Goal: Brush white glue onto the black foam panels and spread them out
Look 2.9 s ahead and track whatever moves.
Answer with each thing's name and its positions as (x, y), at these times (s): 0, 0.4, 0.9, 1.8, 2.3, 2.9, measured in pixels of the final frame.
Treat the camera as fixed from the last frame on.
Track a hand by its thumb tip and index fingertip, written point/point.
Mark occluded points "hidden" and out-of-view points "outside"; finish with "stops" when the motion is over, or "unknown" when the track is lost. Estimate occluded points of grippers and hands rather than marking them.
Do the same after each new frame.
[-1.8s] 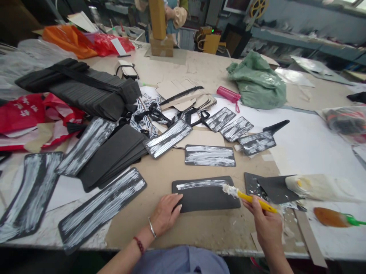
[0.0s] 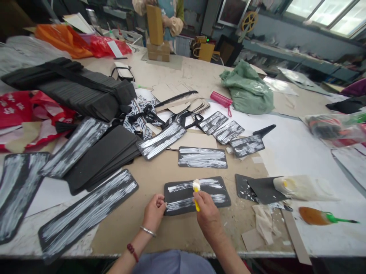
yellow-handled glue brush: (197, 196) (169, 207) (173, 212) (249, 207) (228, 195) (192, 203)
right hand: (197, 200)/(193, 194) (172, 215)/(165, 209) (176, 216)/(168, 212) (252, 208)/(248, 205) (234, 198)/(230, 194) (201, 204)/(197, 201)

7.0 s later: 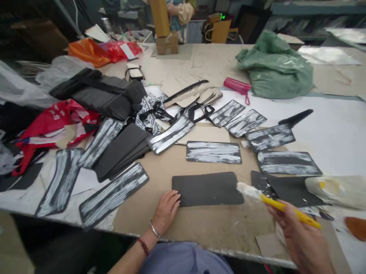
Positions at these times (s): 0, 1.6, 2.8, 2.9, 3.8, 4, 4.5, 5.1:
yellow-handled glue brush: (276, 204) (245, 194) (271, 211) (261, 203) (173, 199) (177, 208) (183, 198) (263, 202)
black foam panel: (208, 189) (202, 190) (203, 189) (203, 190) (201, 191) (199, 191) (200, 190) (203, 190)
right hand: (289, 207)/(280, 205) (241, 198)/(241, 195) (276, 213)/(273, 209) (263, 207)/(261, 202) (178, 207)/(168, 200) (180, 215)/(171, 207) (186, 203)/(184, 198) (265, 203)/(264, 199)

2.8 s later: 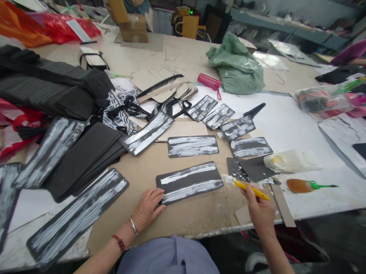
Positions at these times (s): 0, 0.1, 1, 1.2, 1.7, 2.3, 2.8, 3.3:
yellow-handled glue brush: (245, 187) (238, 182) (160, 198) (165, 206) (170, 195) (239, 181) (220, 190) (218, 190)
left hand: (164, 203)/(165, 196) (164, 203)/(166, 196) (162, 205)/(164, 200) (162, 206)/(163, 199) (162, 206)/(162, 199) (163, 205)/(163, 199) (158, 196)/(158, 188) (160, 187)/(162, 180)
right hand: (249, 188)/(246, 185) (240, 186)/(237, 182) (167, 204)/(156, 201) (169, 212)/(159, 207) (175, 199)/(172, 195) (241, 182)/(239, 179) (221, 196)/(218, 189) (218, 197)/(215, 189)

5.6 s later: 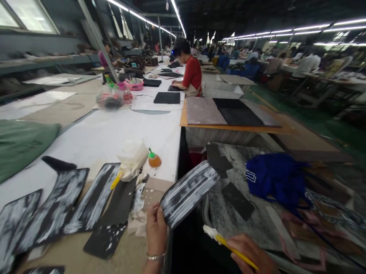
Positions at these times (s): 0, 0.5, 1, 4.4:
yellow-handled glue brush: (230, 247) outside outside outside
black foam panel: (189, 193) (228, 212) hidden hidden
left hand: (162, 208)/(159, 206) (210, 219)/(206, 213) outside outside

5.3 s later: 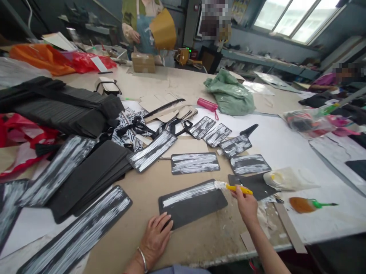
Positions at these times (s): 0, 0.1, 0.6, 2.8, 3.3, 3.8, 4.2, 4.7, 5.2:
yellow-handled glue brush: (233, 188) (240, 191) (198, 229) hidden hidden (226, 238) (205, 225) (243, 206) (197, 215)
left hand: (169, 229)/(174, 223) (168, 230)/(174, 223) (161, 214)/(170, 209) unknown
right hand: (238, 186)/(235, 187) (243, 192)/(241, 191) (203, 233)/(199, 227) unknown

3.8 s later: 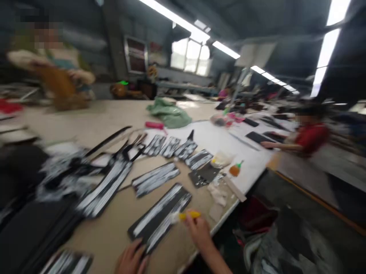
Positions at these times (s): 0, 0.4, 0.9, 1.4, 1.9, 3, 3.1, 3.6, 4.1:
yellow-handled glue brush: (186, 216) (174, 223) (195, 189) (161, 216) (146, 250) (174, 202) stops
black foam panel: (160, 218) (160, 214) (160, 213) (160, 212) (158, 214) (159, 213) (159, 211) stops
left hand: (144, 258)/(146, 248) (141, 259)/(143, 250) (141, 258)/(142, 250) (140, 259)/(141, 251) (141, 258)/(140, 259) (137, 255)/(137, 246) (130, 249)/(128, 236) (129, 243)/(132, 231) (131, 242)/(134, 235)
right hand: (189, 216)/(186, 213) (180, 216)/(180, 217) (195, 187)/(197, 188) (164, 220)/(159, 217) (154, 254)/(142, 256) (176, 206)/(173, 203) (176, 206)/(174, 203) (176, 208)/(173, 205) (178, 208)/(176, 205)

